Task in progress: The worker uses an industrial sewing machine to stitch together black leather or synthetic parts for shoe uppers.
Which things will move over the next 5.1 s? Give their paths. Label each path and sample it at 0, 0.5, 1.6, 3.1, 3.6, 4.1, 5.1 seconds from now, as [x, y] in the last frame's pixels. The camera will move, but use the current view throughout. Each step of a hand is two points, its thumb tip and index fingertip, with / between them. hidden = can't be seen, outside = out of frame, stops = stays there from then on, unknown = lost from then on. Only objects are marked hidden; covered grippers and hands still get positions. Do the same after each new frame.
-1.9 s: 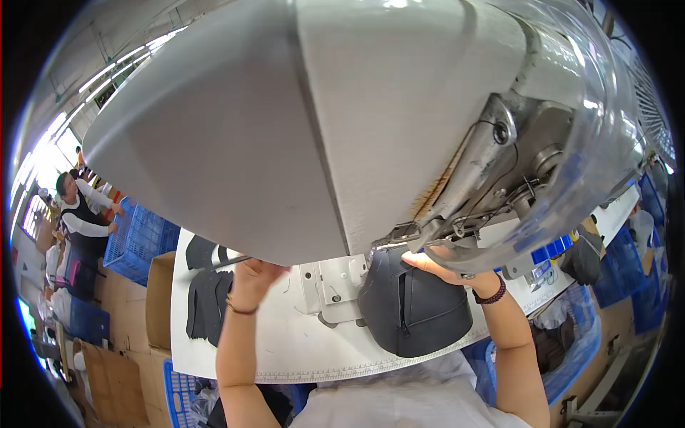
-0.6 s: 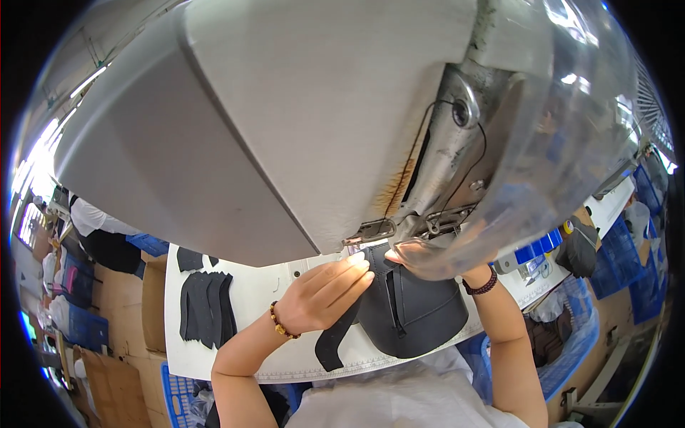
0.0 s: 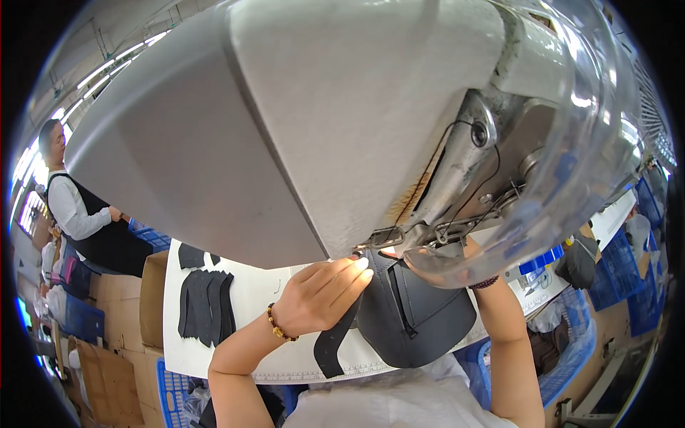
black boot upper with zipper and round logo: [415, 310] [411, 307] [405, 302] [397, 302] [404, 299] [401, 271] [392, 290]
curved black eyelet strip: [336, 330] [336, 333] [311, 300] [352, 297] [363, 307] [355, 278] [359, 269]
left hand: [352, 282]/[366, 273] [350, 281]/[365, 271] [350, 280]/[356, 266] [348, 284]/[362, 274] [354, 299]/[362, 280] [357, 321]/[376, 309] [365, 297]/[376, 293]
right hand: [414, 263]/[414, 257] [417, 253]/[407, 244] [412, 347]/[392, 331] [427, 311]/[404, 297] [425, 292]/[404, 278] [404, 303]/[399, 293] [411, 284]/[399, 275]

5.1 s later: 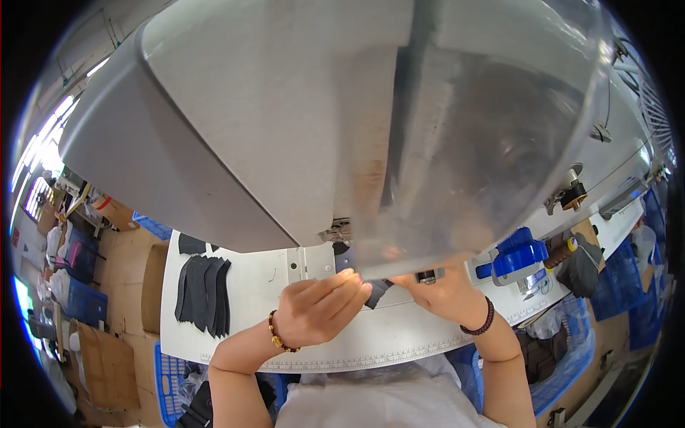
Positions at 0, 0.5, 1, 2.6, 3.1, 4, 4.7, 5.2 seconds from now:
black boot upper with zipper and round logo: [380, 285] hidden hidden [401, 302] [413, 296] [370, 321] [365, 325] [359, 332]
small stack of flat black uppers: hidden hidden hidden hidden hidden [519, 384] [497, 371] [526, 374]
left hand: [353, 289]/[363, 287] [345, 285]/[356, 283] [346, 288]/[362, 282] [329, 255]/[342, 248] [328, 265]/[329, 261] [321, 297]/[310, 268] [314, 292]/[302, 264] [315, 293]/[304, 259]
right hand: [400, 279]/[388, 270] [396, 272]/[390, 258] [396, 268]/[390, 255] [390, 272]/[387, 269] [413, 247]/[397, 226] [466, 342]/[484, 311] [514, 402]/[517, 392] [539, 363]/[544, 359]

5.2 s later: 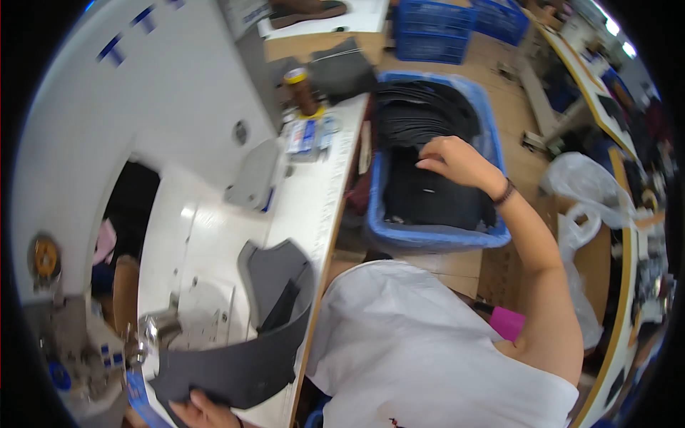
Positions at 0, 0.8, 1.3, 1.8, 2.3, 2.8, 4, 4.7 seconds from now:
black boot upper with zipper and round logo: [255, 364] [225, 326] [218, 331] [227, 325] [226, 336] [225, 325] [209, 315] [213, 315]
curved black eyelet strip: hidden hidden [231, 419] [217, 387] [169, 350] hidden [165, 339] [168, 351]
left hand: [190, 389]/[172, 377] [209, 373]/[206, 365] [216, 412]/[210, 419] [200, 379]/[178, 363] [193, 363]/[178, 352] [186, 361]/[173, 351] [184, 355]/[168, 348] [192, 365]/[182, 353]
right hand: [429, 173]/[432, 163] [185, 306]/[193, 284] [181, 311]/[187, 294] [190, 304]/[184, 287] [195, 312]/[185, 305] [202, 286]/[195, 275] [167, 291]/[154, 283] [165, 297]/[155, 289]

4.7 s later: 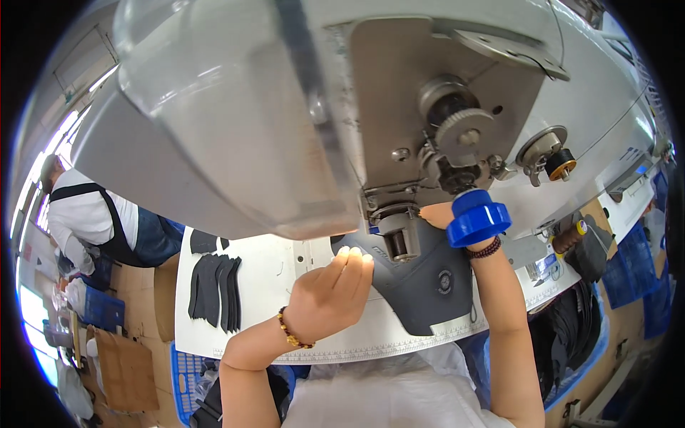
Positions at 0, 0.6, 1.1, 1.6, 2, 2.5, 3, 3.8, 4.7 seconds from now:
black boot upper with zipper and round logo: [420, 278] [412, 283] [396, 290] [395, 297] [397, 295] [397, 287] [399, 287] [407, 287] [404, 262]
curved black eyelet strip: [348, 243] [346, 269] [345, 291] [344, 303] [346, 304] [342, 282] [346, 285] hidden [345, 260]
left hand: [350, 275]/[363, 263] [347, 260]/[358, 252] [346, 278]/[354, 261] [338, 284]/[351, 271] [340, 283]/[354, 269] [339, 277]/[347, 254] [335, 273]/[351, 262] [331, 262]/[343, 253] [337, 279]/[345, 277]
right hand: [391, 211]/[385, 192] [408, 212]/[407, 195] [409, 223]/[415, 217] [412, 237]/[410, 225] [414, 235]/[413, 221] [412, 211]/[413, 188] [409, 206]/[403, 187] [419, 212]/[419, 194] [390, 294]/[378, 276]

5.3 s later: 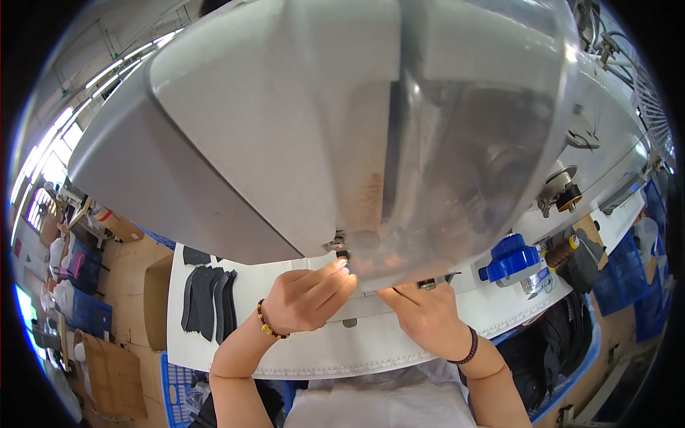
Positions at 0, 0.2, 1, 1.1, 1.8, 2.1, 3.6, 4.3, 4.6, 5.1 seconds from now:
black boot upper with zipper and round logo: hidden hidden hidden hidden [451, 254] [442, 295] hidden hidden hidden hidden
left hand: [335, 282]/[346, 282] [331, 287]/[343, 284] [335, 269]/[342, 265] [333, 265]/[340, 262] [350, 290]/[349, 277] [392, 361]/[405, 348] [201, 389]/[190, 384] [375, 396]/[381, 379] [400, 400]/[404, 382] [403, 394]/[406, 377]
right hand: [397, 306]/[384, 289] [400, 302]/[384, 285] [395, 277]/[393, 269] [394, 274]/[393, 265] [394, 293]/[383, 267] [398, 364]/[401, 342] outside [482, 373]/[485, 369] [477, 365]/[479, 357] [496, 375]/[506, 359]

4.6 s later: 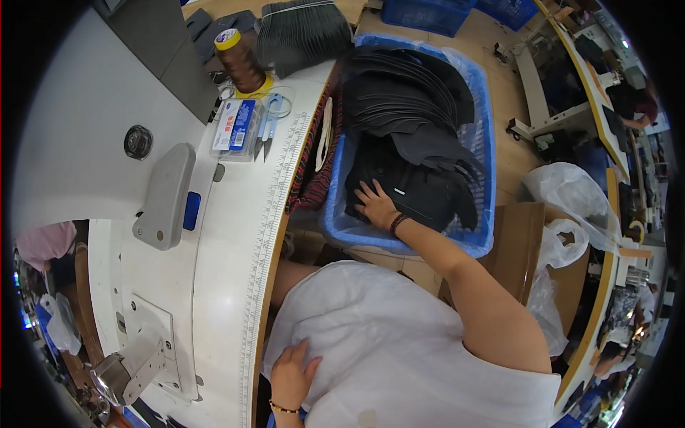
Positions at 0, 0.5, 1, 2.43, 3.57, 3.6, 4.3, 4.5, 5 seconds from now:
left hand: [320, 361]/[305, 344] [316, 354]/[301, 337] [321, 350]/[305, 335] outside outside outside outside outside outside
right hand: [367, 216]/[359, 208] [394, 205]/[382, 183] [369, 255]/[353, 236] [306, 322]/[296, 325] outside/[347, 426] outside/[348, 426] outside outside/[339, 423] [316, 397]/[312, 390]

